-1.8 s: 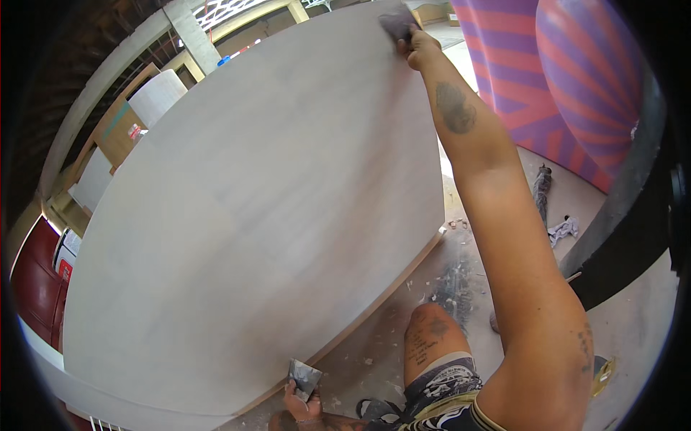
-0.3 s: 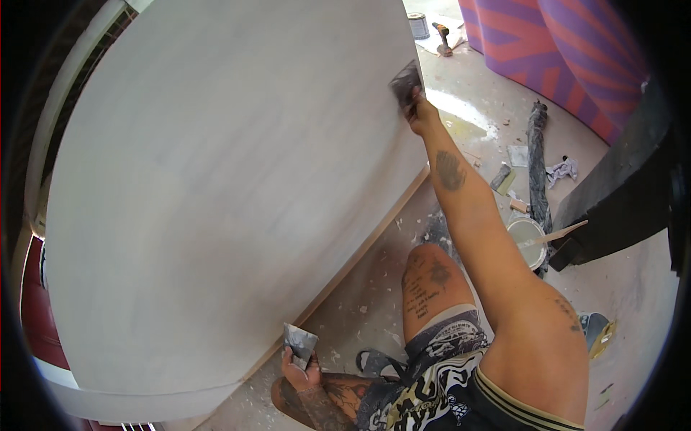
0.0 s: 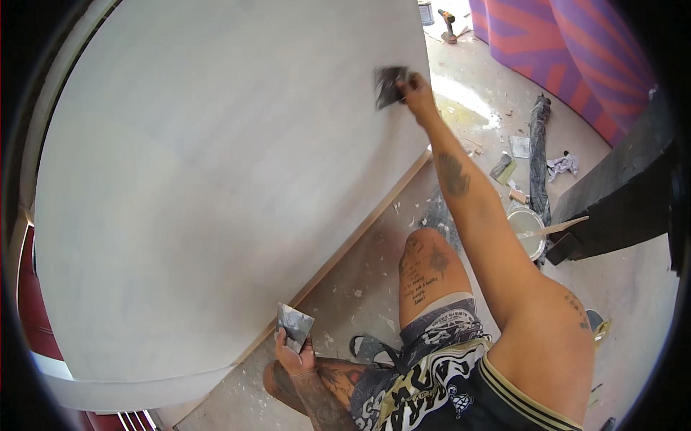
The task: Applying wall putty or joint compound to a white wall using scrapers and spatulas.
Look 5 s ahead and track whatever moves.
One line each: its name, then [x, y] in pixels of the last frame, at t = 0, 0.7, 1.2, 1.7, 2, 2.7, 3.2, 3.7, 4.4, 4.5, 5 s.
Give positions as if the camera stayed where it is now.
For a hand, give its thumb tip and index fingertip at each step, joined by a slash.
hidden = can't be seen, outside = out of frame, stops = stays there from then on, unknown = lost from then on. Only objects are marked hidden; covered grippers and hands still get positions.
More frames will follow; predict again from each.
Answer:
dark metal putty scraper: [390, 86] [439, 109] [344, 179] [393, 216] [382, 200] outside hidden hidden [573, 337] [550, 299] [528, 291]
shiny putty-smeared metal scraper: [294, 326] [297, 327] [302, 325] [308, 317] [313, 300] [121, 372] hidden hidden [523, 316] [524, 333] [475, 379]
left hand: [281, 330]/[283, 326] [283, 329]/[286, 323] [286, 329]/[288, 322] [290, 322]/[294, 312] [297, 303]/[303, 294] outside/[66, 382] unknown
right hand: [398, 83]/[401, 81] [433, 116]/[443, 108] [342, 193]/[349, 172] [380, 197]/[382, 188] [388, 214]/[392, 200] outside/[438, 394] unknown

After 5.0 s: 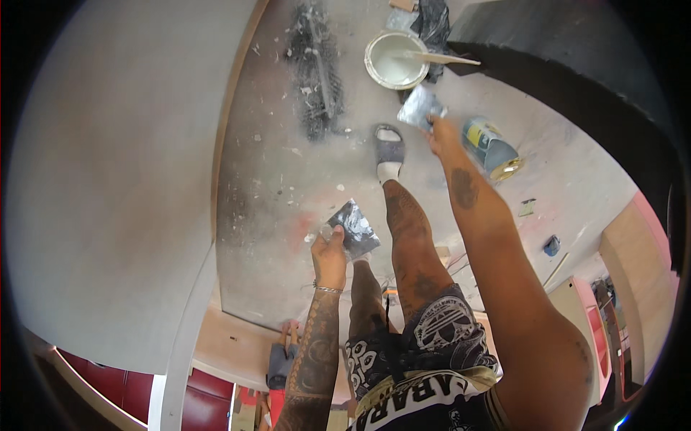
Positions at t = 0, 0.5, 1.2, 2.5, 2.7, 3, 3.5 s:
dark metal putty scraper: [421, 109] [353, 251] [299, 397] [289, 400] outside [275, 393] [307, 426]
shiny putty-smeared metal scraper: [351, 228] [357, 319] [275, 392] [254, 390] [272, 402] [293, 406] [296, 407]
left hand: [338, 228]/[343, 226] [367, 341]/[354, 325] [294, 395]/[276, 390] [256, 391]/[254, 389] [277, 401]/[278, 404] [297, 405]/[300, 409] [299, 406]/[299, 409]
right hand: [428, 114]/[429, 109] [351, 248]/[355, 268] [297, 404]/[310, 395] [300, 405]/[298, 400] outside [288, 394]/[272, 393] [331, 423]/outside

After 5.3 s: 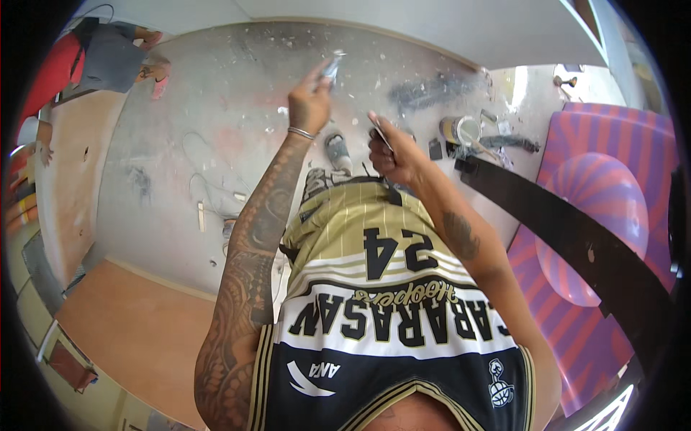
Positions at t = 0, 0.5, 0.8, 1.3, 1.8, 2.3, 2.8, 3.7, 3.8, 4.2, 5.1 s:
dark metal putty scraper: [381, 136] [347, 114] [379, 85] [378, 84] [336, 93] [400, 88] [476, 61] [456, 75] [469, 71] [481, 84] [467, 87]
shiny putty-smeared metal scraper: [330, 69] [317, 112] [309, 117] [311, 99] [323, 90] [383, 54] [463, 65] [438, 59] [466, 54] [479, 65] [458, 67]
left hand: [327, 85]/[328, 70] [316, 113]/[325, 121] [295, 109]/[296, 116] [311, 104]/[305, 94] [329, 89]/[323, 74] [383, 64]/[396, 56] [466, 62]/[465, 63] [436, 52]/[448, 54] [457, 56]/[467, 59] [470, 63]/[476, 69] [445, 65]/[454, 70]
right hand: [380, 113]/[386, 136] [357, 115]/[345, 94] [386, 98]/[380, 85] [380, 81]/[377, 80] [348, 105]/[342, 101] [405, 90]/[401, 70] [475, 71]/[474, 57] [460, 89]/[456, 71] [472, 82]/[473, 65] [482, 92]/[483, 69] [473, 98]/[471, 82]

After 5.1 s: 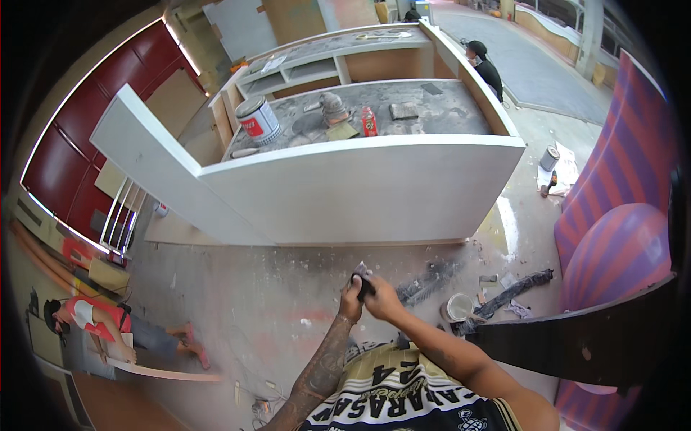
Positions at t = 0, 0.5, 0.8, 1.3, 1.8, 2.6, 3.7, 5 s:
dark metal putty scraper: [363, 284] [379, 267] [388, 285] [371, 265] [396, 260] [402, 249] [390, 261] [176, 51]
shiny putty-smeared metal scraper: [360, 270] [355, 283] [339, 282] [353, 294] [375, 279] [368, 270] [342, 268] [283, 333]
left hand: [345, 275]/[360, 274] [349, 277]/[356, 273] [335, 278]/[338, 282] [356, 286]/[357, 298] [369, 294]/[367, 280] [372, 280]/[368, 266] [351, 273]/[347, 260] [272, 331]/[266, 333]
right hand: [370, 291]/[367, 278] [386, 275]/[381, 266] [389, 288]/[380, 271] [374, 280]/[365, 261] [397, 262]/[394, 275] [414, 246]/[410, 248] [389, 274]/[389, 270] [175, 90]/[192, 47]

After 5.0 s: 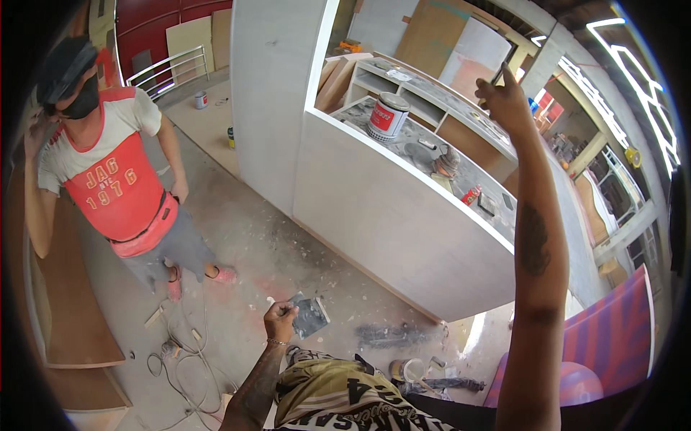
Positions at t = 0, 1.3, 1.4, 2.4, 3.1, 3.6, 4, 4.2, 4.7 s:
dark metal putty scraper: [504, 67] [388, 326] [392, 325] [438, 322] [451, 311] [437, 311] [440, 312] [440, 314] [442, 304]
shiny putty-smeared metal scraper: [307, 316] [379, 312] [382, 312] [429, 312] [427, 302] [429, 302] [436, 295] [438, 296] [420, 297]
left hand: [296, 307]/[288, 305] [374, 307]/[373, 311] [377, 306]/[376, 310] [426, 287]/[425, 287] [428, 312]/[425, 302] [439, 314]/[435, 291] [429, 321]/[435, 294] [432, 323]/[439, 295] [424, 314]/[423, 286]
right hand: [480, 85]/[503, 73] [392, 322]/[389, 320] [395, 322]/[392, 320] [445, 321]/[441, 318] [456, 310]/[455, 305] [442, 318]/[440, 301] [441, 322]/[438, 304] [440, 324]/[437, 305] [443, 309]/[439, 302]

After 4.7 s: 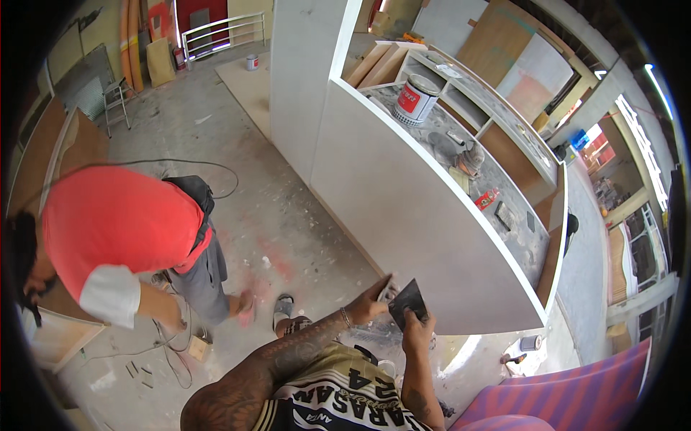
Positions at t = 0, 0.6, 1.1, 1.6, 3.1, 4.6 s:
dark metal putty scraper: [408, 304] [406, 306] [416, 311] [395, 302] [382, 305] [385, 301]
shiny putty-smeared metal scraper: [388, 289] [394, 299] [372, 287] [382, 281] [363, 287] [367, 284]
left hand: [385, 309]/[395, 278] [387, 315]/[403, 285] [365, 287]/[368, 281] [382, 290]/[380, 303] [368, 287]/[378, 288] [369, 300]/[369, 289]
right hand: [406, 310]/[405, 301] [405, 312]/[409, 300] [408, 318]/[415, 304] [401, 309]/[409, 291] [390, 302]/[388, 296] [394, 298]/[391, 293]

